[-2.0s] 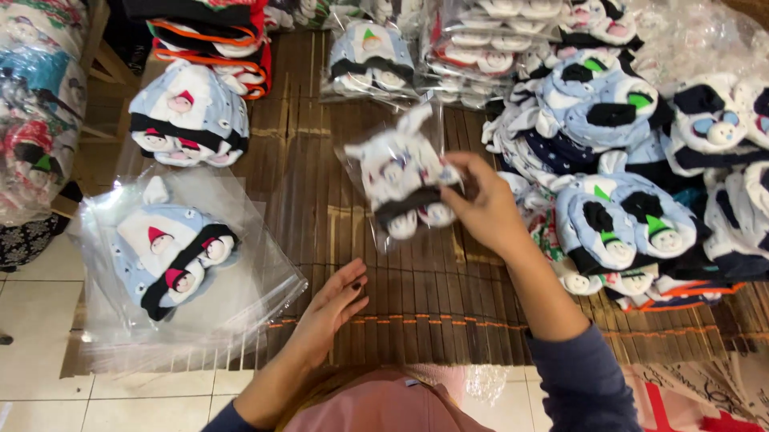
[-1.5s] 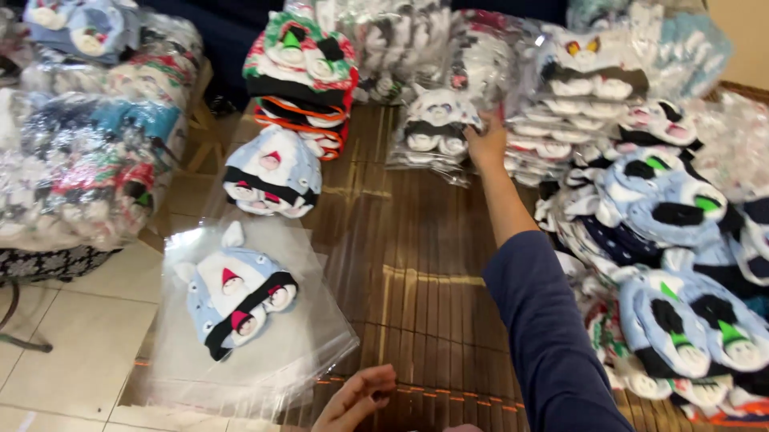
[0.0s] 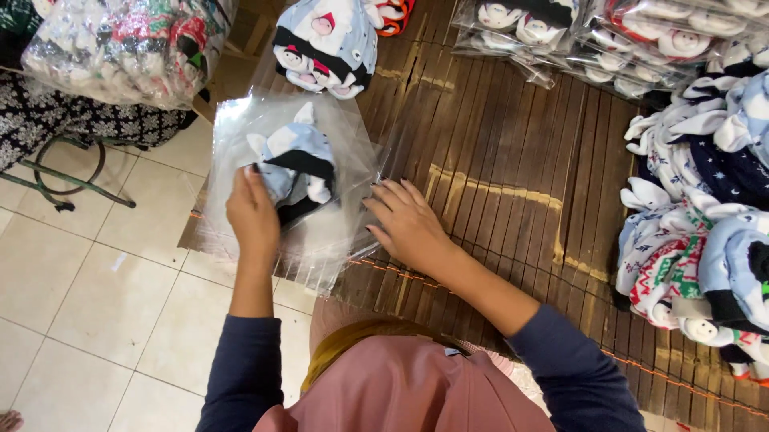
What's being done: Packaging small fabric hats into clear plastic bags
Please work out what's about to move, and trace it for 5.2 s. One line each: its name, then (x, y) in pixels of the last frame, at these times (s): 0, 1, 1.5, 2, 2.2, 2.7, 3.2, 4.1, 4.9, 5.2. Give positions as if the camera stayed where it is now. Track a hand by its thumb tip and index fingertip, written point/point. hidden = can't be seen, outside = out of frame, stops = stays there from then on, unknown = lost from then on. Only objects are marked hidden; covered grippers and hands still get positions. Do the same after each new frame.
light blue eared hat with black brim: (296, 166) (246, 167) (393, 187) (393, 191) (388, 194) (383, 187) (377, 193) (340, 162) stops
light blue snowman bootie: (318, 188) hidden hidden (428, 234) (370, 203) stops
light blue snowman bootie: (305, 200) (305, 200) (305, 200) (305, 200) (305, 200) (375, 237) (369, 240) (339, 206) stops
clear plastic bag: (361, 198) (395, 180) (500, 225) (510, 217) (506, 215) (519, 218) (519, 218) (519, 218) (523, 208) (533, 207)
stack of clear plastic bags: (291, 192) (291, 192) (291, 192) (291, 192) (291, 192) (295, 181) (291, 188) (305, 175) stops
left hand: (255, 171)/(265, 175) (171, 188)/(173, 169) (420, 215)/(419, 199) (400, 238)/(402, 198) (359, 231)/(342, 201) (330, 244)/(355, 213) (319, 209)/(322, 207) (298, 251)/(293, 241) (461, 257)/(461, 247) (478, 289)/(480, 248)
right hand: (369, 228)/(366, 200) (433, 187)/(420, 181) (595, 182)/(579, 166) (478, 302)/(486, 264) (489, 297)/(489, 264) (397, 242)/(378, 200) (395, 237)/(377, 212) (395, 240)/(393, 201) (501, 297)/(529, 267) (541, 280)/(540, 272)

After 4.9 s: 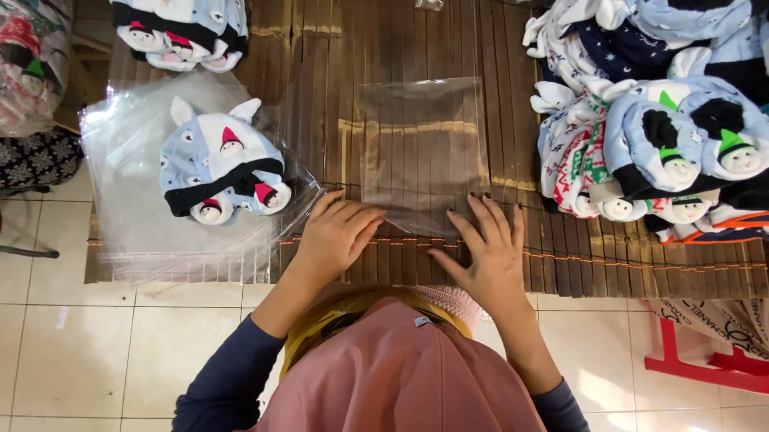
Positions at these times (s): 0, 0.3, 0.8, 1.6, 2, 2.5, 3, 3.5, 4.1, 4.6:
light blue snowman bootie: (266, 194) (266, 194) (266, 194) (266, 194) (273, 189) (272, 183) (273, 138) (248, 151) (246, 158) (264, 160)
light blue snowman bootie: (211, 209) (211, 209) (211, 209) (211, 209) (211, 209) (211, 209) (224, 212) (220, 210) (120, 200) (206, 167)
left hand: (379, 224)/(379, 213) (401, 251)/(394, 209) (387, 225)/(394, 218) (240, 198)/(228, 170) (237, 185)/(233, 179) (235, 181)/(231, 172) (256, 217)/(229, 205) (237, 219)/(225, 202) (103, 225)/(103, 215) (191, 192)/(155, 175)
right hand: (431, 251)/(448, 214) (461, 224)/(457, 217) (469, 219)/(469, 218) (292, 218)/(291, 179) (287, 219)/(279, 173) (290, 207)/(280, 174) (279, 154)/(283, 139) (256, 179)/(259, 160) (253, 183)/(252, 154) (269, 154)/(289, 143)

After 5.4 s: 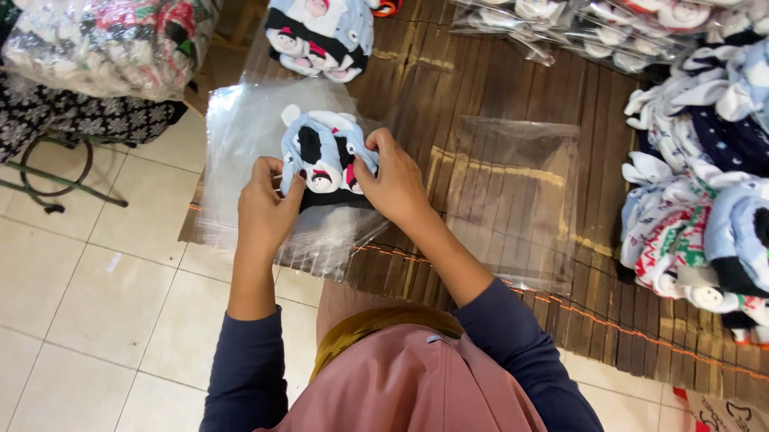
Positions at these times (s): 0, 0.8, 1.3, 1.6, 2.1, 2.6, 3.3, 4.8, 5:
light blue eared hat with black brim: (327, 158) (425, 190) (427, 198) (427, 198) (427, 198) (422, 188) stops
light blue snowman bootie: (357, 162) (455, 192) (476, 175) (505, 158) (447, 193) (469, 177) (456, 212) hidden hidden
light blue snowman bootie: (312, 158) (414, 192) (397, 182) (408, 201) (404, 204) (392, 183) (393, 185) (415, 204) (469, 204)
left hand: (300, 178)/(286, 176) (415, 232)/(417, 187) (391, 203)/(398, 183) (404, 227)/(414, 205) (405, 231)/(412, 207) (422, 213)/(423, 199) (425, 211)/(427, 198) (409, 241)/(394, 218) (408, 235)/(401, 223)
right hand: (357, 163)/(369, 151) (449, 225)/(448, 186) (483, 190)/(481, 186) (504, 182)/(508, 174) (432, 217)/(453, 195) (466, 201)/(474, 191) (446, 223)/(465, 205) (424, 226)/(427, 220) (478, 225)/(474, 210)

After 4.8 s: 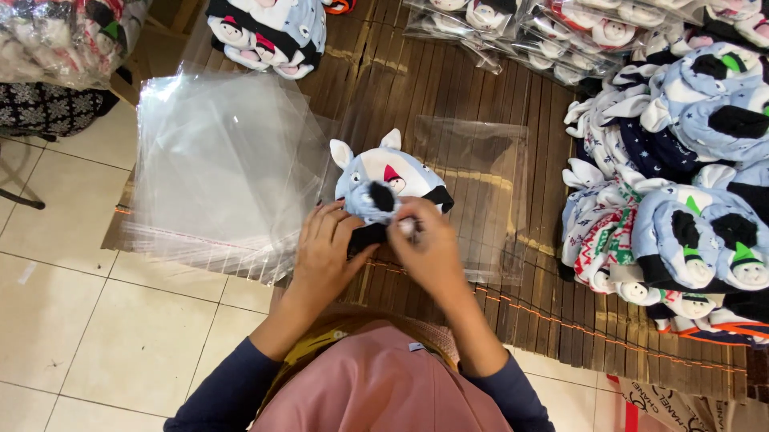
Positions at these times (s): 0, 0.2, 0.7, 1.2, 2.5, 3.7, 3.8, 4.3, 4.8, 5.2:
light blue eared hat with black brim: (387, 192) (387, 191) (389, 190) (388, 186) (380, 189) (441, 188) (468, 192) (502, 203) (503, 202) (511, 210)
light blue snowman bootie: (382, 204) (434, 206) (414, 226) (382, 236) (372, 236) hidden hidden hidden hidden hidden
stack of clear plastic bags: (223, 176) (223, 176) (223, 176) (223, 176) (223, 176) (263, 162) (258, 166) (249, 175) (267, 168) (267, 168)
light blue eared hat with tucked booties: (266, 24) (266, 24) (266, 24) (266, 24) (266, 24) (266, 24) (266, 24) (266, 24) (266, 24) (287, 8)
left hand: (375, 242)/(361, 218) (374, 236)/(368, 223) (372, 227)/(368, 224) (368, 225)/(365, 224) (352, 224)/(327, 191) (337, 190)/(330, 154) (291, 180)/(258, 140) (300, 207)/(271, 168) (245, 18)/outside (264, 27)/(230, 7)
right hand: (391, 226)/(394, 220) (443, 226)/(439, 211) (412, 234)/(408, 221) (371, 244)/(371, 229) (408, 193)/(438, 189) (450, 225)/(459, 206) (477, 229)/(489, 211) (510, 233)/(522, 223) (514, 241)/(527, 228) (519, 247)/(531, 234)

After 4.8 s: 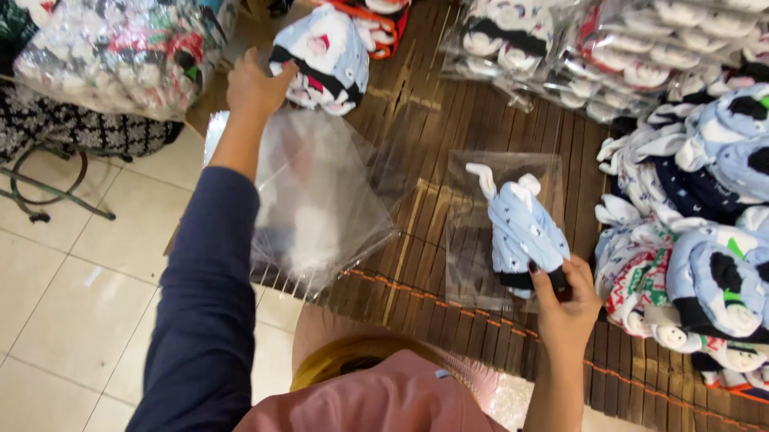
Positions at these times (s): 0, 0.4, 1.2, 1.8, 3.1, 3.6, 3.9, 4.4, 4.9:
light blue eared hat with black brim: (526, 236) (535, 245) (550, 253) (543, 256) (623, 301) (620, 336) (617, 333) (580, 343) (482, 319)
clear plastic bag: (502, 230) (502, 230) (502, 230) (502, 230) (499, 216) (484, 234) (471, 226) (465, 205) (464, 203)
light blue eared hat with tucked booties: (321, 54) (330, 59) (275, 152) (280, 161) stops
left hand: (293, 66)/(253, 50) (308, 72)/(281, 56) (252, 162)/(229, 137) (252, 223)/(252, 160) (476, 316)/(495, 264) (461, 283)/(475, 267) (454, 265)/(460, 251) (448, 261)/(442, 258) (449, 269)/(448, 249)
right hand: (538, 276)/(551, 264) (544, 282)/(556, 270) (556, 284)/(573, 276) (553, 291)/(566, 275) (626, 347)/(642, 341) (624, 381)/(641, 374) (617, 378)/(634, 373) (585, 388)/(603, 377) (502, 362)/(512, 345)

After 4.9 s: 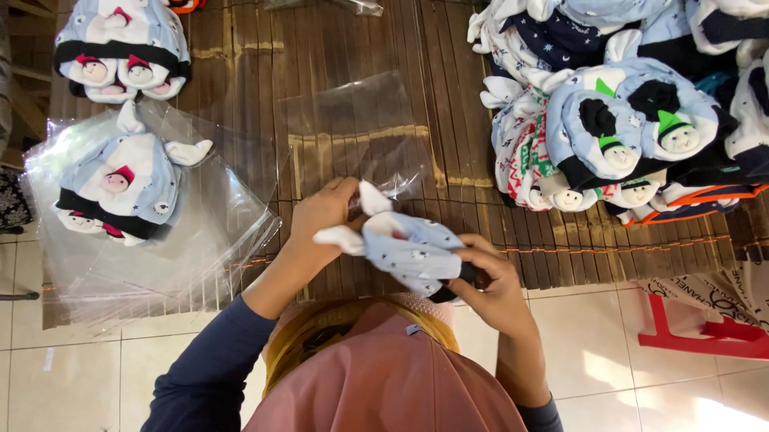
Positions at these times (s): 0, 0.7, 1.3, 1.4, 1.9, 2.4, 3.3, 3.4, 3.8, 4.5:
light blue eared hat with black brim: (412, 252) (441, 248) (432, 250) (425, 256) (422, 236) (409, 222) (412, 200) (414, 193) (391, 193) (396, 198)
clear plastic bag: (353, 144) (339, 146) (343, 147) (341, 147) (333, 159) (338, 144) (362, 136) (367, 131) (361, 150) (363, 148)
left hand: (365, 217)/(359, 198) (363, 219)/(367, 207) (360, 213)/(363, 201) (357, 212)/(365, 203) (349, 225)/(370, 205) (361, 216)/(376, 202) (424, 250)/(436, 241) (419, 246)/(434, 234) (384, 219)/(392, 211) (381, 251)/(370, 211)
right hand: (444, 284)/(447, 265) (471, 279)/(471, 259) (462, 275)/(462, 258) (457, 282)/(457, 263) (450, 264)/(450, 242) (423, 252)/(427, 229) (431, 243)/(440, 225) (426, 242)/(432, 222) (380, 248)/(411, 196) (455, 234)/(478, 187)

